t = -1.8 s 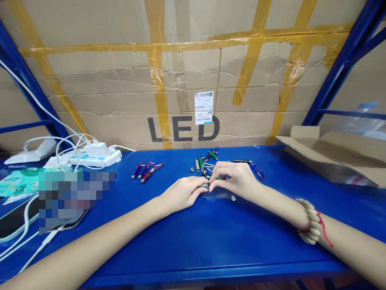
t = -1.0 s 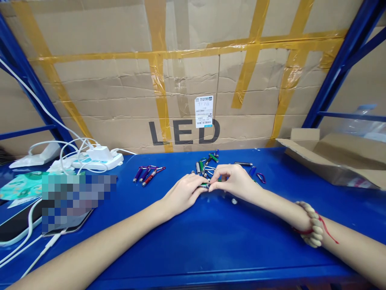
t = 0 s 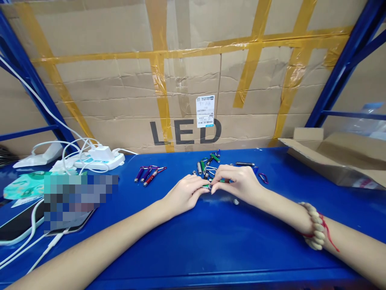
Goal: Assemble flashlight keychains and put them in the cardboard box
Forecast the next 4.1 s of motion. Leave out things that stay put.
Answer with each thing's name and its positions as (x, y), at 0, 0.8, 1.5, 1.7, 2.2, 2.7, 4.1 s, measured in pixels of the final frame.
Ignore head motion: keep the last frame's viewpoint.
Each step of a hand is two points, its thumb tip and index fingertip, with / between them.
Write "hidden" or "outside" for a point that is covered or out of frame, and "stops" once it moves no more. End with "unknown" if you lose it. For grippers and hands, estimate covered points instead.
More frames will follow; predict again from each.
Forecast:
left hand: (208, 189)/(211, 189) (207, 189)/(209, 190) (207, 187)/(215, 180) (207, 186)/(214, 182) (206, 183)/(211, 182) (208, 186)/(212, 188) (207, 184)/(211, 183)
right hand: (209, 187)/(214, 188) (208, 186)/(213, 195) (208, 183)/(215, 195) (208, 182)/(214, 194) (207, 178)/(211, 191) (208, 182)/(212, 193) (211, 185)/(211, 185)

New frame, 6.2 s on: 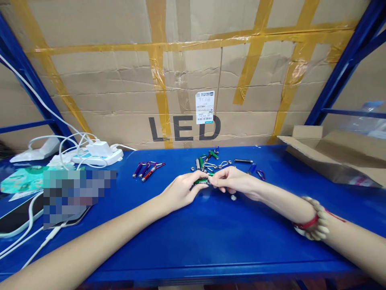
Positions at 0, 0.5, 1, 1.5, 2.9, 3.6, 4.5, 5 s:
left hand: (206, 185)/(210, 181) (204, 183)/(209, 182) (206, 183)/(209, 183) (206, 185)/(210, 183) (202, 177)/(207, 174) (206, 185)/(208, 184) (206, 184)/(207, 184) (207, 181)/(209, 178)
right hand: (206, 182)/(211, 188) (204, 179)/(210, 187) (211, 183)/(210, 183) (209, 184)/(212, 182) (205, 177)/(209, 177) (209, 181)/(212, 182) (207, 181)/(209, 183) (208, 179)/(211, 181)

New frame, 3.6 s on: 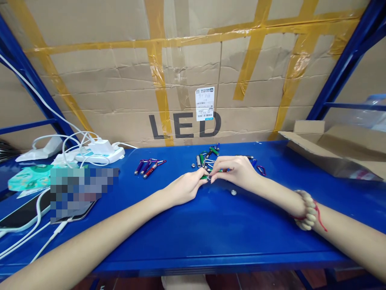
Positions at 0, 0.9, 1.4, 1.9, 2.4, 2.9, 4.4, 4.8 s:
green mini flashlight: (204, 177) (204, 177) (202, 175) (196, 172) (194, 170) (195, 170) (192, 166) (192, 168)
green carabiner clip: hidden hidden hidden (258, 178) (258, 178) (260, 181) (207, 170) (204, 177)
left hand: (206, 180)/(209, 180) (206, 180)/(207, 180) (207, 177)/(209, 174) (204, 170)/(203, 171) (202, 167)/(196, 177) (203, 168)/(198, 177) (209, 167)/(197, 170) (208, 170)/(199, 171)
right hand: (209, 177)/(212, 178) (207, 177)/(209, 179) (209, 175)/(211, 176) (226, 147)/(224, 147) (229, 155)/(227, 155) (254, 182)/(253, 176) (212, 169)/(209, 168) (210, 181)/(201, 176)

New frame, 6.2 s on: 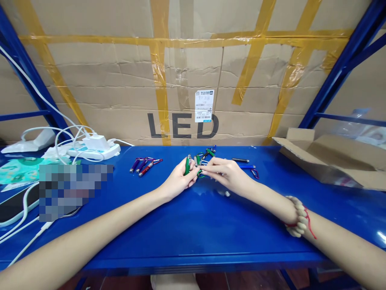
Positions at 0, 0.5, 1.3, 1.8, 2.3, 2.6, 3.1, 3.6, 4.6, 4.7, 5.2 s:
green mini flashlight: (188, 166) (188, 165) (190, 168) (195, 165) (188, 170) (181, 169) (169, 170) (157, 170) stops
green carabiner clip: (200, 172) (199, 172) (200, 174) (203, 166) (199, 163) (189, 170) (178, 167) (168, 164) stops
blue and green mini flashlights: (223, 177) (223, 177) (223, 177) (223, 177) (223, 177) (223, 177) (223, 177) (221, 175) (200, 169) (200, 170) hidden
left hand: (204, 166)/(195, 169) (203, 167)/(193, 169) (203, 170)/(195, 173) (204, 170)/(205, 177) (194, 167)/(193, 172) (183, 168)/(180, 169) (179, 164)/(179, 153) (189, 172)/(195, 169) (191, 165)/(192, 158) (191, 165)/(192, 158) (189, 167)/(193, 159)
right hand: (205, 175)/(197, 173) (204, 176)/(199, 174) (203, 175)/(203, 180) (209, 165)/(201, 163) (206, 166)/(199, 159) (205, 169)/(198, 160) (217, 178)/(217, 151) (230, 182)/(223, 176) (198, 177)/(197, 172) (198, 176)/(197, 172) (264, 127)/(264, 127)

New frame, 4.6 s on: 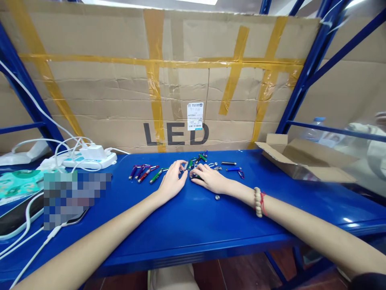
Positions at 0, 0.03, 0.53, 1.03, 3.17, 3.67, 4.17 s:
right hand: (193, 180)/(192, 176) (193, 179)/(192, 176) (246, 135)/(247, 134) (276, 135)/(276, 140) unknown

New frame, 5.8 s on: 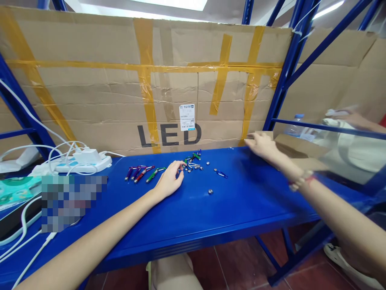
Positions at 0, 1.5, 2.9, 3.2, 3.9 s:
blue carabiner clip: (221, 174) (204, 164) hidden hidden hidden
right hand: (245, 141)/(249, 139) (201, 164)/(202, 160) (218, 140)/(220, 149) (267, 136)/(271, 144) (192, 171)/(191, 170)

